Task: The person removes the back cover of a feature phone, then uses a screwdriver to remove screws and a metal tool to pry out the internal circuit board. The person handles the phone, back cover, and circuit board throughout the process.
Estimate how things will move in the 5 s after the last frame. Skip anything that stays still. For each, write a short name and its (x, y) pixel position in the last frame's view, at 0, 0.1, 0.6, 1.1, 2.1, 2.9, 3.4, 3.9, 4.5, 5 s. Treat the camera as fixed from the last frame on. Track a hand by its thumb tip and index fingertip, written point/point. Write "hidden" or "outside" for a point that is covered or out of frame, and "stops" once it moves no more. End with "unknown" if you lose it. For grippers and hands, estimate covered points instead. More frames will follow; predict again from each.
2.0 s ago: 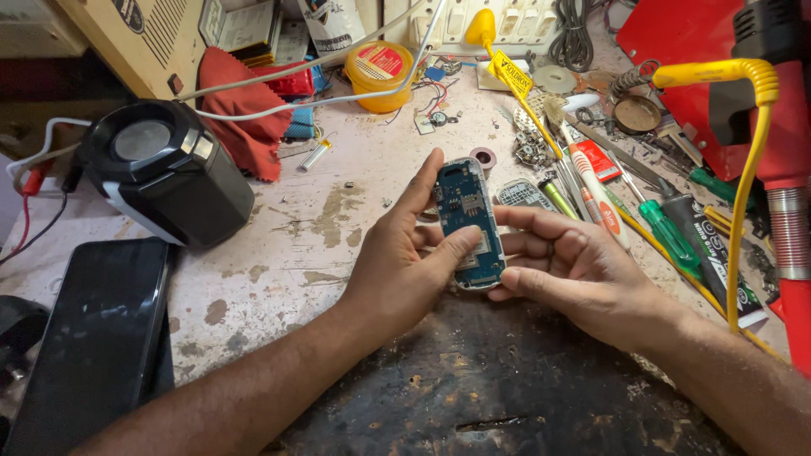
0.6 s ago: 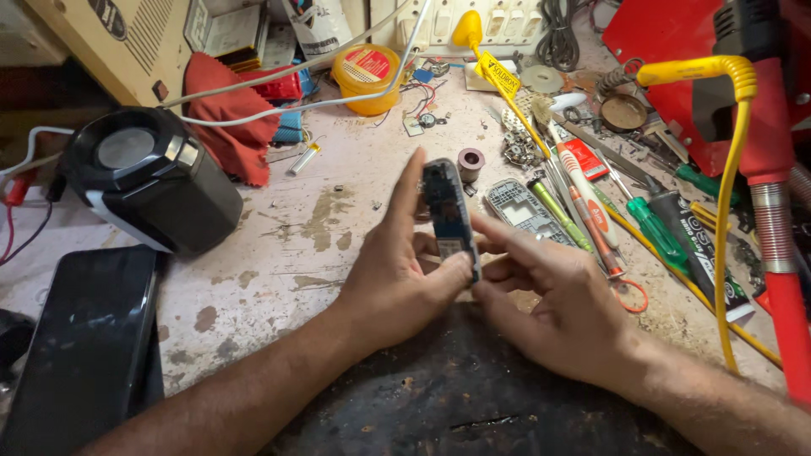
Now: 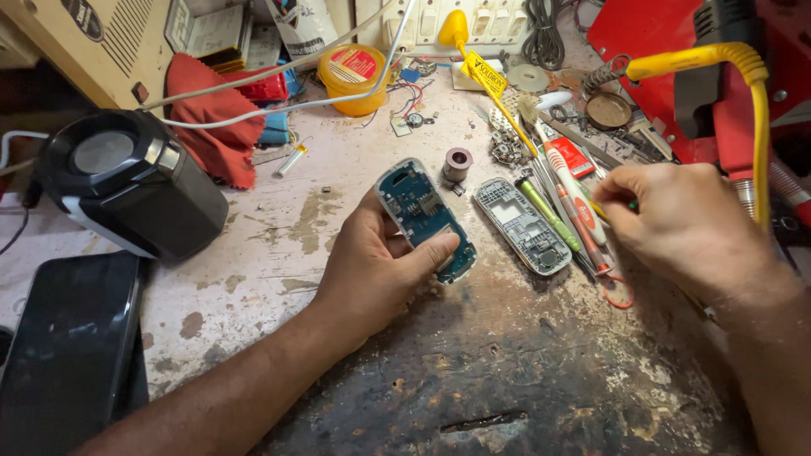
blue phone circuit board: (426, 220) (421, 218) (417, 214) (423, 212) (428, 216) (437, 233) (419, 215) (407, 208) (438, 239) (438, 237)
phone front housing with keypad: (426, 220) (421, 218) (417, 214) (423, 212) (428, 216) (436, 234) (418, 217) (406, 210) (436, 241) (436, 239)
long metal tweezers: hidden hidden hidden hidden (584, 193) (584, 166) (591, 226) (549, 327) (560, 314) (517, 364)
left hand: (450, 238)/(432, 206) (448, 233)/(428, 211) (440, 233)/(428, 194) (448, 245)/(434, 198) (453, 259)/(450, 195) (469, 290)/(453, 206) (451, 256)/(424, 188) (442, 244)/(409, 184) (476, 298)/(450, 212) (469, 283)/(448, 220)
right hand: (605, 206)/(598, 195) (610, 215)/(607, 202) (592, 225)/(595, 203) (631, 203)/(624, 180) (519, 216)/(532, 204) (541, 194)/(543, 193) (523, 246)/(532, 229) (499, 288)/(507, 281) (487, 293)/(513, 283) (470, 308)/(492, 315)

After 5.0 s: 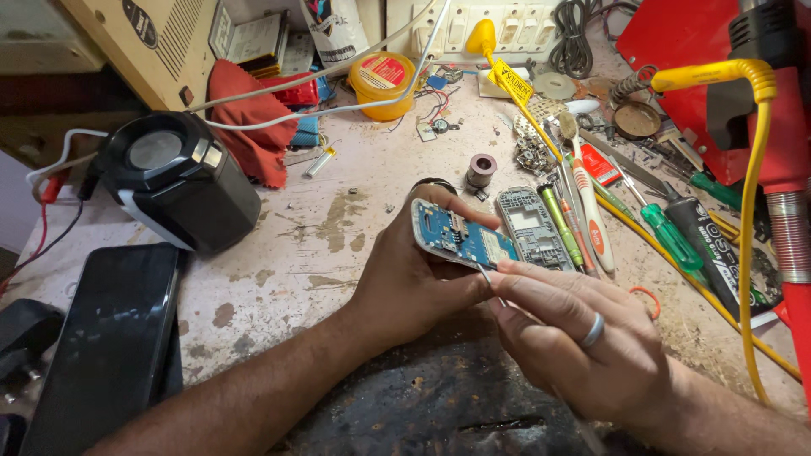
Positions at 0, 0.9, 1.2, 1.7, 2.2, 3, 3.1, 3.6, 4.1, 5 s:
blue phone circuit board: (464, 237) (488, 275) (491, 283) (492, 303) (492, 314) (486, 335) (485, 334) (476, 258) (478, 240) (555, 192)
phone front housing with keypad: (463, 239) (486, 273) (489, 282) (490, 302) (490, 314) (485, 335) (485, 334) (472, 259) (470, 242) (460, 226)
long metal tweezers: (542, 364) (612, 254) (613, 245) (597, 230) (574, 233) (553, 243) (553, 241) (591, 244) (566, 275) (635, 245)
left hand: (494, 284)/(474, 221) (499, 329)/(516, 252) (501, 338)/(521, 262) (494, 364)/(535, 291) (491, 373)/(539, 301) (476, 397)/(531, 332) (477, 398)/(539, 323) (496, 295)/(501, 235) (498, 293)/(498, 194) (471, 235)/(465, 178)
right hand: (495, 307)/(518, 314) (550, 252)/(563, 240) (550, 251)/(561, 243) (554, 248)/(555, 241) (554, 245)/(550, 244) (542, 255)/(538, 251) (544, 250)/(541, 249) (543, 238)/(523, 227) (508, 294)/(518, 269) (573, 245)/(577, 227)

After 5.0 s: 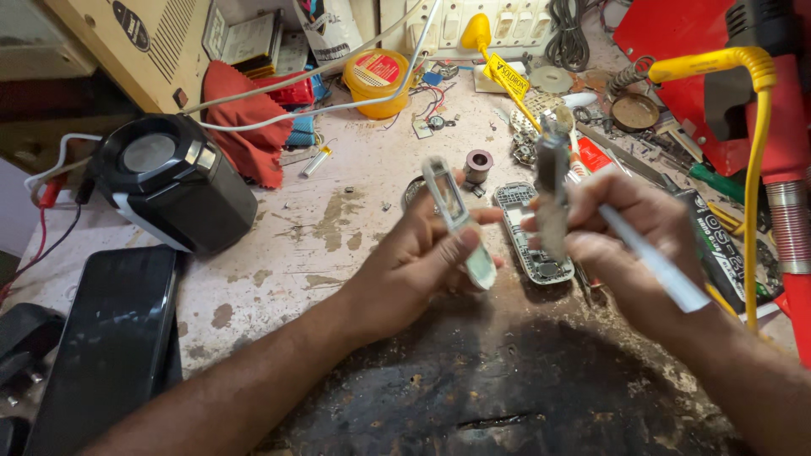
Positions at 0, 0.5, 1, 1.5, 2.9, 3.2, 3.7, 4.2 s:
blue phone circuit board: (553, 187) (602, 147) (619, 134) (591, 151) (465, 254) (466, 264) (464, 255) (453, 262)
phone front housing with keypad: (459, 223) (485, 216) (534, 230) stops
long metal tweezers: (634, 241) (699, 203) (709, 192) (688, 200) (569, 265) (564, 273) (556, 306) (546, 306)
left hand: (469, 232)/(463, 174) (473, 224)/(499, 212) (524, 246)/(507, 226) (527, 228)/(495, 201) (419, 228)/(449, 225) (416, 229)/(446, 208) (421, 236)/(435, 208) (447, 276)/(444, 200)
right hand: (572, 240)/(576, 223) (631, 181)/(633, 174) (647, 172)/(646, 164) (631, 184)/(628, 176) (517, 266)/(528, 266) (514, 276)/(527, 275) (513, 288)/(529, 293) (478, 331)/(522, 299)

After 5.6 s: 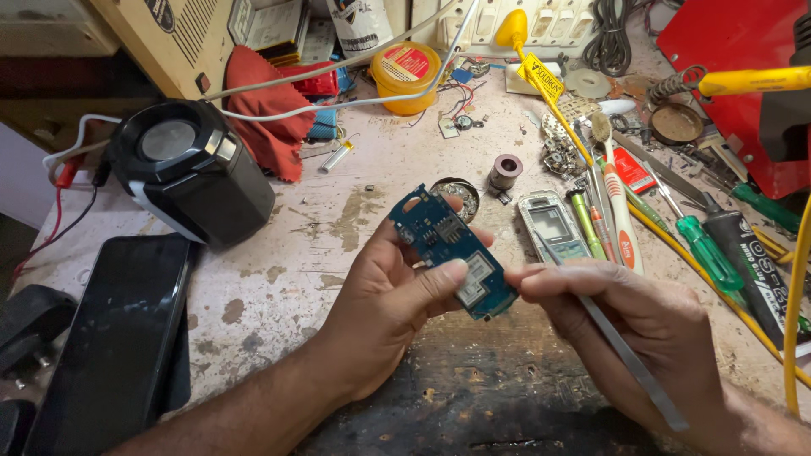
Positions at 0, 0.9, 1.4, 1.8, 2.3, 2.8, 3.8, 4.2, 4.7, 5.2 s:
blue phone circuit board: (452, 252) (467, 268) (470, 272) (472, 274) (475, 280) (470, 271) (476, 261) (475, 269) (474, 262) (483, 272)
long metal tweezers: (611, 334) (650, 303) (612, 367) (600, 384) (584, 392) (645, 360) (674, 273) (673, 299) (674, 250) (680, 258)
left hand: (456, 267)/(456, 208) (445, 254)/(441, 186) (444, 255)/(452, 192) (446, 257)/(457, 199) (448, 260)/(465, 204) (453, 261)/(453, 200) (489, 290)/(477, 210) (481, 288)/(484, 254) (474, 276)/(466, 221) (478, 292)/(466, 249)
right hand: (550, 300)/(533, 280) (577, 304)/(560, 281) (545, 334)/(561, 319) (544, 348)/(554, 327) (562, 372)/(553, 355) (559, 331)/(584, 318) (605, 272)/(619, 261) (607, 293)/(624, 280) (628, 243)/(617, 231) (611, 272)/(624, 254)

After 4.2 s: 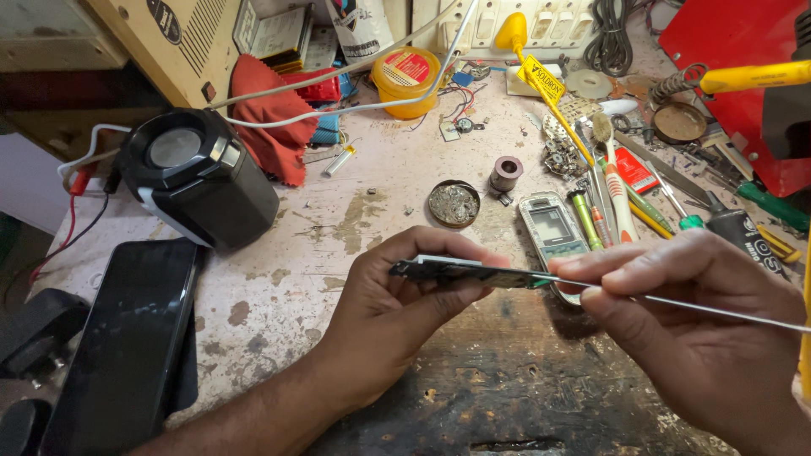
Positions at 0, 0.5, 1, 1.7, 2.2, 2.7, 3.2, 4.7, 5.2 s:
blue phone circuit board: (471, 272) (469, 266) (479, 276) (488, 298) (495, 319) (490, 320) (489, 318) (473, 314) (477, 330)
long metal tweezers: (670, 301) (671, 251) (678, 259) (661, 255) (661, 262) (657, 279) (655, 283) (638, 277) (631, 269)
left hand: (478, 291)/(480, 258) (469, 280)/(462, 225) (474, 295)/(462, 253) (490, 327)/(497, 267) (504, 331)/(501, 238) (498, 316)/(487, 229) (495, 317)/(479, 230) (493, 342)/(482, 287) (494, 363)/(486, 301)
right hand: (604, 296)/(621, 282) (625, 244)/(614, 232) (608, 274)/(621, 255) (585, 266)/(598, 250) (599, 273)/(608, 254) (590, 286)/(596, 271) (584, 286)/(589, 273) (565, 297)/(580, 283) (566, 299)/(580, 288)

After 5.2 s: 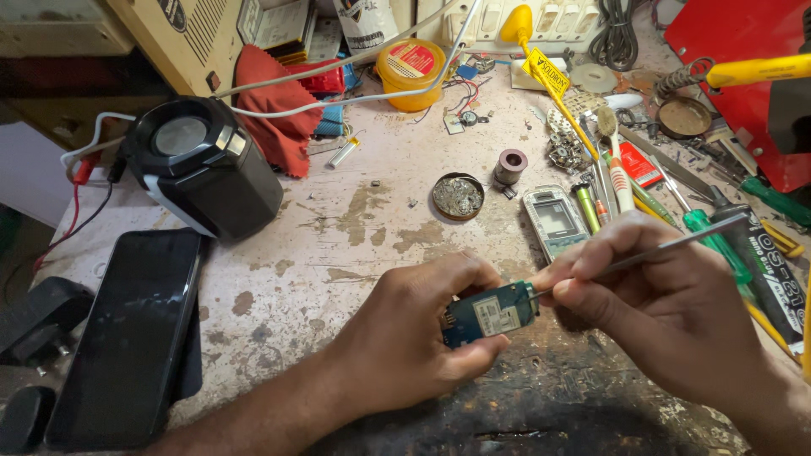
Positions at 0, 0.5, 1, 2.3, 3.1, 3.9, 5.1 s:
blue phone circuit board: (483, 317) (491, 317) (490, 313) (487, 333) (489, 340) (490, 349) (488, 348)
long metal tweezers: (639, 257) (625, 252) (646, 274) (645, 367) (661, 339) (658, 344) (651, 376)
left hand: (499, 349)/(492, 287) (501, 359)/(514, 274) (499, 356)/(512, 277) (497, 385)/(519, 300) (497, 390)/(517, 312) (493, 402)/(522, 327) (492, 403)/(521, 322)
right hand: (573, 287)/(587, 277) (567, 283)/(573, 269) (573, 302)/(579, 286) (613, 379)/(575, 345) (595, 343)/(592, 324) (594, 350)/(592, 332) (607, 395)/(586, 355)

